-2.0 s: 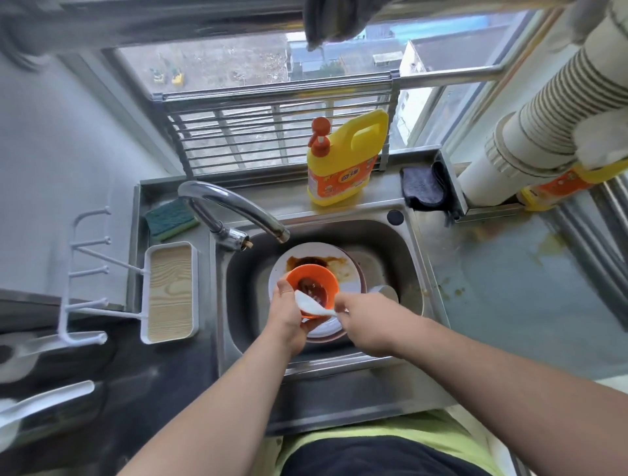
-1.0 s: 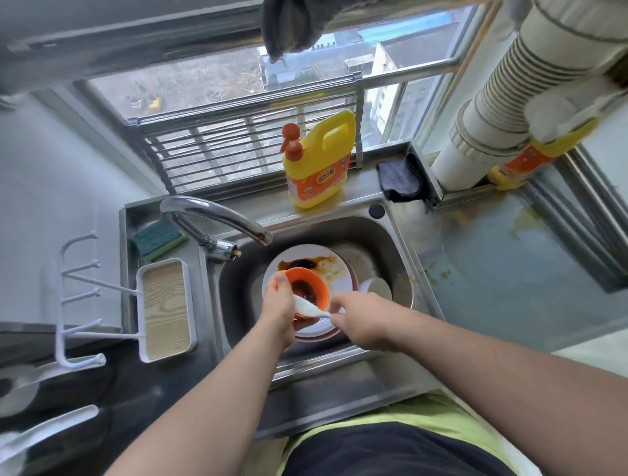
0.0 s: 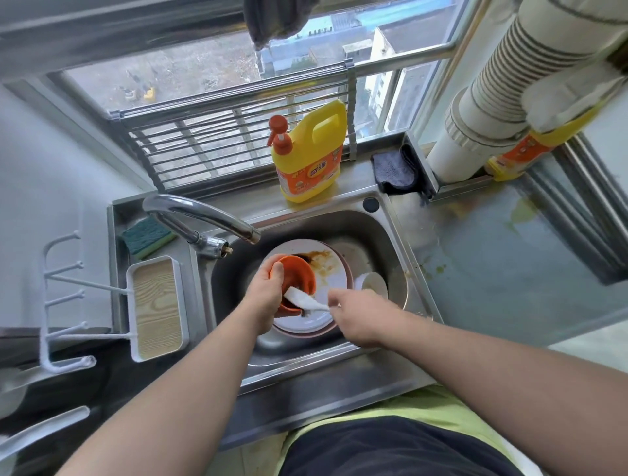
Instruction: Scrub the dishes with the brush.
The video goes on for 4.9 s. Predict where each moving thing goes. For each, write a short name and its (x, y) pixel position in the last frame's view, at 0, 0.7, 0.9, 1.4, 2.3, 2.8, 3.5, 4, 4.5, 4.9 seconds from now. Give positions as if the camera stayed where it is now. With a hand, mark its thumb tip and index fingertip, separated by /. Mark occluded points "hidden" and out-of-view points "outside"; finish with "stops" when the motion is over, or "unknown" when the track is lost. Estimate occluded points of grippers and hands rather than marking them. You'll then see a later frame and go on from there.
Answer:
white dish brush: (314, 305) (309, 284) (299, 286) (305, 282) (355, 273) (401, 253) (343, 254) (328, 257) (331, 259) (330, 278)
small orange bowl: (292, 283) (305, 273) (298, 271) (294, 293) (295, 281) (374, 293) (375, 288) stops
white plate: (318, 275) (318, 275) (318, 275) (318, 275) (318, 275) (318, 275) (323, 254) (300, 264) (296, 270) (292, 280)
left hand: (278, 261)/(287, 256) (279, 271)/(280, 266) (271, 263)/(276, 258) (274, 270)/(281, 283) (294, 312)/(297, 266) (363, 280)/(344, 270) (268, 300)/(268, 285) (262, 303)/(260, 295) (264, 314)/(263, 302) (252, 295)/(264, 290)
right hand: (340, 304)/(333, 310) (322, 301)/(315, 306) (329, 293)/(318, 304) (341, 280)/(316, 278) (374, 282)/(370, 290) (421, 263)/(417, 268) (362, 284)/(358, 284) (345, 285)/(337, 279) (346, 286)/(339, 286) (354, 296)/(352, 292)

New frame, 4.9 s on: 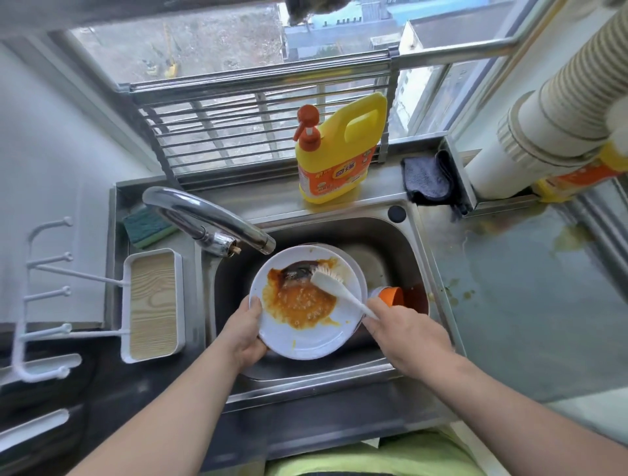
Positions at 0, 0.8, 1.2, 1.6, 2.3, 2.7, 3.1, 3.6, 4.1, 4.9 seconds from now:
white dish brush: (345, 293) (303, 331) (318, 346) (339, 327) (299, 317) (319, 335) (322, 276) (318, 267) (304, 266) (301, 319)
white plate: (307, 302) (307, 319) (304, 327) (292, 323) (307, 293) (302, 283) (317, 304) (324, 301) (333, 290) (296, 286)
left hand: (257, 299)/(270, 295) (251, 302)/(266, 304) (247, 295)/(262, 303) (242, 284)/(258, 295) (249, 283)/(264, 281) (246, 284)/(255, 274) (266, 286)/(279, 281) (268, 270)/(286, 274) (284, 280)/(295, 270) (248, 278)/(258, 270)
right hand: (370, 318)/(369, 312) (336, 349)/(323, 340) (349, 356)/(339, 355) (371, 334)/(363, 338) (328, 330)/(322, 332) (349, 352)/(346, 353) (346, 291)/(338, 292) (342, 280)/(337, 282) (323, 278)/(314, 276) (332, 333)/(322, 335)

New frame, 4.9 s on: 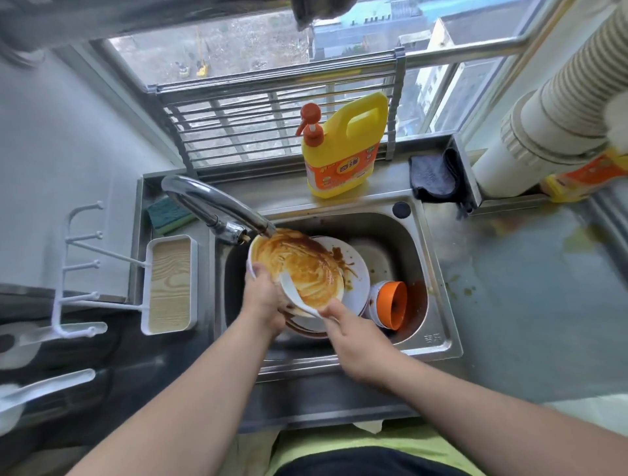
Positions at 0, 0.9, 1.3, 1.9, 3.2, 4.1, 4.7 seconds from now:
white dish brush: (299, 302) (341, 249) (341, 286) (351, 276) (329, 305) (355, 298) (472, 255)
white plate: (296, 272) (316, 292) (298, 281) (290, 270) (291, 270) (298, 282) (425, 274)
left hand: (255, 264)/(265, 258) (278, 264)/(291, 267) (271, 257)/(279, 252) (261, 255)/(266, 243) (251, 265)/(260, 258) (252, 264)/(268, 265) (369, 247)/(377, 251)
right hand: (327, 317)/(319, 318) (373, 273)/(355, 260) (369, 307)/(356, 290) (373, 297)/(365, 286) (351, 325)/(348, 323) (377, 315)/(372, 312) (486, 285)/(485, 283)

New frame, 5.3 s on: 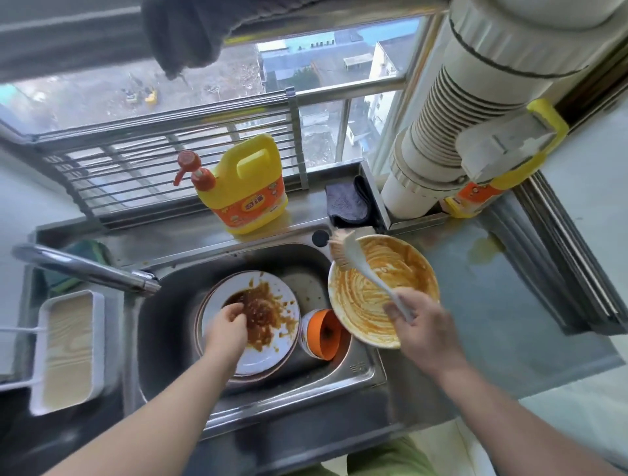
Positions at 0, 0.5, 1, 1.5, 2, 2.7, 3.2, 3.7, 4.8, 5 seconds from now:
white dish brush: (373, 278) (266, 299) (261, 284) (263, 324) (243, 344) (236, 351) (204, 324) (207, 324) (219, 309) (196, 354)
white plate: (253, 322) (241, 319) (211, 325) (162, 335) (189, 345) (193, 335) (208, 343) (205, 357) (211, 340) (202, 330)
left hand: (239, 314)/(245, 303) (206, 339)/(212, 323) (193, 316)/(210, 321) (159, 317)/(167, 298) (157, 350)/(163, 339) (163, 340)/(173, 333) (176, 342)/(193, 331) (181, 351)/(201, 338) (180, 324)/(198, 314) (152, 313)/(189, 313)
right hand: (386, 305)/(387, 305) (279, 318)/(282, 311) (269, 305)/(270, 311) (290, 333)/(281, 326) (280, 369)/(264, 356) (269, 369)/(260, 366) (237, 338)/(227, 340) (236, 336)/(225, 331) (247, 326)/(239, 326) (225, 372)/(221, 369)

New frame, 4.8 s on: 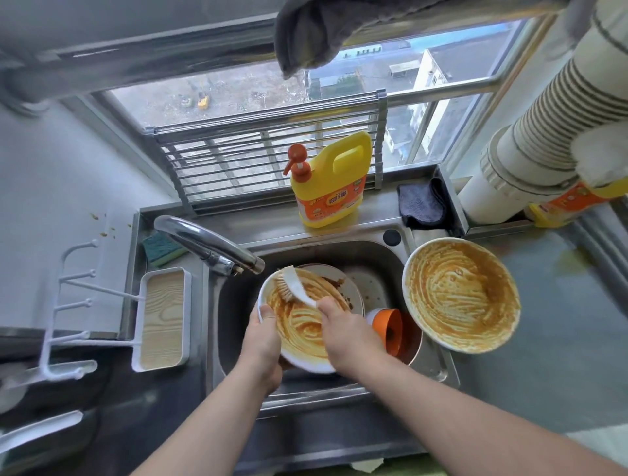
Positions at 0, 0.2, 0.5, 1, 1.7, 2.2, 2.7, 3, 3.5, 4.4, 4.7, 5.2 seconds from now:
white dish brush: (301, 294) (284, 333) (284, 317) (326, 339) (304, 344) (346, 337) (333, 297) (292, 319) (306, 305) (515, 283) (451, 276) (324, 294)
white plate: (305, 320) (293, 311) (297, 303) (289, 299) (293, 288) (283, 298) (302, 318) (304, 327) (294, 319) (463, 296) stops
cream plate with brown rim: (339, 288) (339, 288) (339, 288) (339, 288) (339, 288) (339, 288) (339, 288) (339, 288) (339, 288) (339, 288) (339, 288) (322, 287)
left hand: (263, 305)/(277, 299) (239, 292)/(266, 296) (247, 293)/(268, 292) (246, 296)/(264, 286) (251, 295)/(264, 287) (240, 298)/(253, 292) (255, 317)/(269, 306) (259, 322)/(274, 311) (249, 310)/(260, 298) (414, 277)/(411, 268) (320, 303)/(323, 288) (280, 313)/(279, 305)
right hand: (327, 313)/(319, 313) (311, 353)/(305, 350) (308, 335)/(300, 333) (362, 362)/(352, 356) (340, 372)/(327, 354) (382, 364)/(365, 346) (368, 329)/(351, 318) (322, 339)/(315, 337) (335, 325)/(328, 324) (527, 310)/(534, 320) (466, 310)/(477, 320) (338, 310)/(340, 309)

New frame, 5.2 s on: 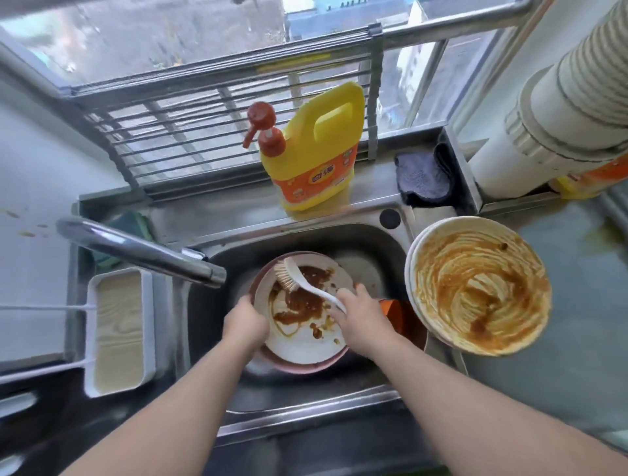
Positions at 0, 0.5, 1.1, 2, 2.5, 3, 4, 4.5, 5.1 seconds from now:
white dish brush: (312, 289) (326, 331) (304, 339) (283, 338) (315, 323) (331, 325) (284, 378) (311, 303) (249, 341)
cream plate with brown rim: (303, 308) (267, 330) (252, 329) (274, 329) (255, 322) (261, 325) (244, 331) (278, 347) (280, 331)
left hand: (262, 313)/(261, 302) (240, 311)/(246, 286) (211, 322)/(202, 303) (224, 316)/(235, 301) (205, 314)/(215, 299) (207, 306)/(220, 291) (207, 297)/(214, 278) (235, 327)/(237, 303) (222, 310)/(233, 297)
right hand: (329, 307)/(331, 305) (352, 346)/(352, 339) (333, 362)/(318, 350) (323, 361)/(310, 344) (352, 337)/(335, 329) (370, 342)/(355, 326) (319, 403)/(309, 391) (327, 316)/(315, 316) (275, 358)/(264, 357)

